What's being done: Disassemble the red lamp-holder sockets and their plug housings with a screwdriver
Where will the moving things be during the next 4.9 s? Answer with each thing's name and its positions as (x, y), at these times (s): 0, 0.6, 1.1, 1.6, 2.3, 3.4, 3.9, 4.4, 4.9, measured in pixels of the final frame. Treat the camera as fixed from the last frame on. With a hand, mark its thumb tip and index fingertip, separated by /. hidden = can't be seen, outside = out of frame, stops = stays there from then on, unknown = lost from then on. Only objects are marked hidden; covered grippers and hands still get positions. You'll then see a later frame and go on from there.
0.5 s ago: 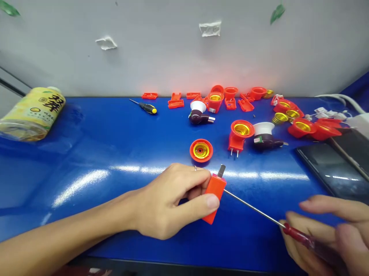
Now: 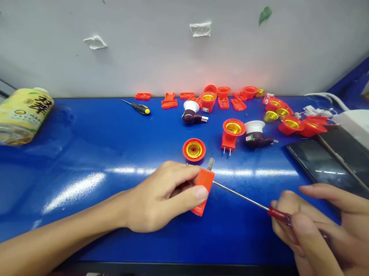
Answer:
red-handled screwdriver: hidden (256, 199) (243, 144) (228, 130) (177, 104) (203, 110) (204, 115) (207, 119) (208, 119)
red plug housing base: (202, 192) (198, 175) (192, 141) (183, 130) (139, 107) (161, 121) (160, 127) stops
red plug housing cover with holes: (206, 192) (202, 176) (196, 142) (188, 130) (144, 108) (165, 121) (164, 127) stops
metal plug prong with contact strip: (210, 163) (206, 151) (196, 121) (182, 110) (132, 85) (163, 103) (163, 107) (160, 109) (159, 107)
left hand: (211, 189)/(190, 202) (208, 167)/(190, 192) (199, 133)/(183, 153) (186, 122)/(177, 147) (141, 94)/(155, 118) (169, 115)/(174, 121) (167, 117)/(172, 130) (165, 120)/(161, 144) (165, 120)/(163, 143)

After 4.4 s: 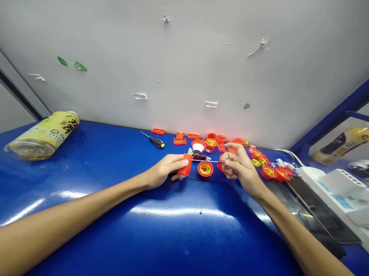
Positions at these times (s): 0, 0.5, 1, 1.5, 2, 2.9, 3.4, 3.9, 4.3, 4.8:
red-handled screwdriver: (219, 162) (221, 163) (228, 165) (234, 169) (237, 163) (199, 185) (222, 179) (221, 187) (214, 210) (211, 193)
red plug housing base: (185, 165) (186, 163) (187, 170) (197, 190) (196, 182) (192, 187) (197, 186) (199, 186) (203, 191) (202, 189)
red plug housing cover with holes: (188, 166) (189, 165) (189, 172) (197, 188) (195, 180) (191, 186) (196, 184) (197, 185) (202, 189) (201, 185)
metal plug prong with contact strip: (190, 151) (189, 150) (195, 157) (210, 189) (208, 183) (208, 185) (209, 186) hidden hidden hidden
left hand: (194, 160)/(183, 176) (194, 160)/(184, 176) (195, 171)/(182, 181) (201, 198)/(189, 193) (199, 186)/(187, 180) (199, 188)/(186, 192) (200, 191)/(193, 184) (200, 192)/(196, 186) (201, 193)/(194, 195) (200, 190)/(193, 193)
right hand: (225, 156)/(226, 149) (226, 153)/(223, 153) (231, 157)/(234, 147) (238, 160)/(235, 149) (242, 151)/(244, 149) (207, 182)/(210, 190) (212, 172)/(221, 178) (218, 173)/(230, 193) (205, 193)/(214, 215) (202, 178)/(209, 198)

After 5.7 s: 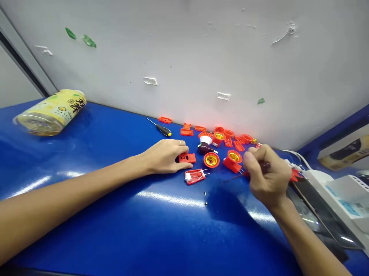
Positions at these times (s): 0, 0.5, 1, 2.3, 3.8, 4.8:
red-handled screwdriver: (244, 175) (206, 178) (206, 182) (220, 179) (205, 180) (251, 175)
red plug housing base: (195, 177) (192, 177) (191, 181) (199, 184) hidden (201, 182)
metal plug prong with contact strip: (207, 174) hidden hidden (210, 186) hidden (222, 190)
left hand: (191, 164)/(184, 158) (188, 169)/(193, 164) (186, 163)/(188, 156) (201, 190)/(200, 186) (193, 188)/(197, 187) (200, 185)/(205, 180)
right hand: (246, 154)/(256, 172) (200, 174)/(199, 179) (196, 182)/(193, 187) (211, 180)/(227, 195) (195, 187)/(203, 191) (270, 143)/(237, 151)

